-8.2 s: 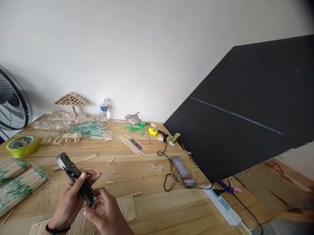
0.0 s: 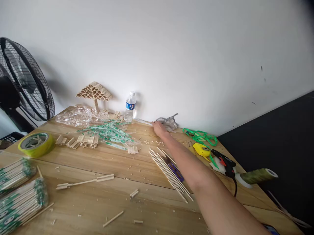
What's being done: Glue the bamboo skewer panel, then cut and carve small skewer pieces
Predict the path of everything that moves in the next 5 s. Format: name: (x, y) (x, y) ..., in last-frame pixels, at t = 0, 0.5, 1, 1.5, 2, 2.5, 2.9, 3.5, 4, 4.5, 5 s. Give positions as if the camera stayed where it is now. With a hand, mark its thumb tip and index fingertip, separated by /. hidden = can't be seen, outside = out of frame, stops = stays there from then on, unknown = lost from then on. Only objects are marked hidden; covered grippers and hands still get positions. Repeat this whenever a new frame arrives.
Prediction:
bunch of translucent glue sticks: (151, 124) (156, 131) (163, 126) (149, 130) (145, 142) (139, 137) (132, 158) (116, 151) (118, 177) (127, 191) outside
pile of green printed wrappers: (108, 133) (108, 133) (108, 133) (103, 129) (101, 123) (105, 124) (103, 122) (103, 129) stops
skewer with paddle-like ends: (85, 182) (85, 182) (85, 182) (85, 182) (85, 182) (85, 182) (85, 182) (80, 185) (74, 168) (109, 157) (113, 157)
small block of short skewer pieces: (132, 150) (132, 150) (132, 150) (132, 150) (132, 150) (133, 156) (134, 164) (133, 166) (134, 178) (137, 197) (142, 193)
right hand: (149, 128)/(150, 125) (158, 131)/(157, 132) (160, 131)/(162, 128) (150, 136)/(151, 133) (152, 143)/(148, 144) (146, 139)/(141, 139) (140, 155)/(135, 156) (123, 152)/(119, 153) (126, 175)/(121, 176) (139, 189)/(133, 189) outside

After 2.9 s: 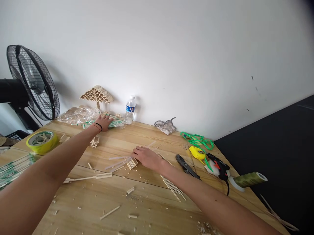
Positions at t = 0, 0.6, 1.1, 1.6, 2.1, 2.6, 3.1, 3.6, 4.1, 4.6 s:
bunch of translucent glue sticks: (130, 158) (115, 150) (116, 175) (124, 188) outside outside outside outside outside outside
skewer with paddle-like ends: (87, 178) (81, 179) (78, 163) (109, 155) stops
bunch of skewers with purple knife: (171, 185) (171, 185) (171, 185) (171, 185) (171, 185) (170, 177) (169, 180) (168, 178) (168, 175) (169, 175)
small block of short skewer pieces: (132, 164) (130, 166) (131, 177) (133, 193) (137, 189) stops
left hand: (108, 129)/(113, 120) (76, 177)/(76, 175) (68, 172)/(67, 177) (104, 155)/(106, 157) (153, 178)/(175, 166) (163, 179)/(168, 173) (167, 181)/(167, 175) (166, 181)/(165, 172) (166, 179)/(165, 171) (167, 179)/(166, 172)
right hand: (138, 155)/(133, 157) (122, 152)/(118, 153) (124, 173)/(119, 174) (135, 186)/(130, 186) outside outside outside outside outside outside

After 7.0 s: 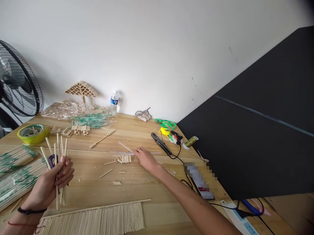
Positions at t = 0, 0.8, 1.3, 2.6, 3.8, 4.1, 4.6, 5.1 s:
bunch of translucent glue sticks: (133, 153) (147, 153) (128, 170) (126, 161) (111, 165) (107, 158) (131, 146) (120, 158)
left hand: (68, 155)/(64, 169) (70, 157)/(70, 168) (69, 157)/(70, 168) (73, 158)/(72, 170) stops
right hand: (139, 155)/(134, 154) (152, 157)/(148, 157) (136, 170)/(129, 171) (134, 161)/(128, 162) (119, 165)/(113, 166) (115, 162)/(111, 160) (134, 149)/(132, 150) (127, 159)/(122, 159)

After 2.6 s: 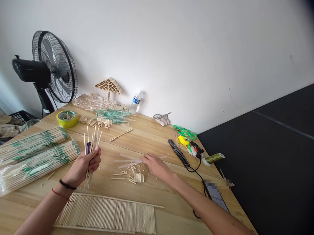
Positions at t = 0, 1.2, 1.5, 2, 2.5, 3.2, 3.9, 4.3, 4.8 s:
bunch of translucent glue sticks: (141, 161) (126, 160) (124, 153) (148, 146) (135, 156) (166, 146) (154, 148) (154, 158) (161, 131)
right hand: (149, 162)/(143, 162) (134, 162)/(128, 162) (131, 159)/(127, 155) (151, 150)/(148, 150) (143, 158)/(137, 157) (167, 149)/(165, 148) (162, 152)/(155, 151) (161, 161)/(155, 161) (158, 131)/(160, 131)

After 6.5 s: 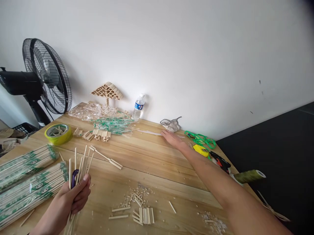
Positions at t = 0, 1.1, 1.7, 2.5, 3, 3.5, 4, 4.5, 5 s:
bunch of translucent glue sticks: (160, 134) (144, 183) (191, 204) (165, 214) (172, 192) (153, 192) (153, 195) (172, 207) (191, 227)
bunch of skewers with purple knife: (78, 185) hidden (102, 149) (121, 139) (114, 144) (123, 146) stops
long bamboo skewer panel: outside outside outside outside outside outside outside outside (144, 171)
right hand: (163, 134)/(161, 136) (155, 189)/(148, 185) (205, 226)/(189, 211) outside/(167, 220) (183, 206)/(170, 197) (163, 202)/(152, 195) (166, 204)/(153, 199) (179, 213)/(170, 210) (195, 231)/(188, 229)

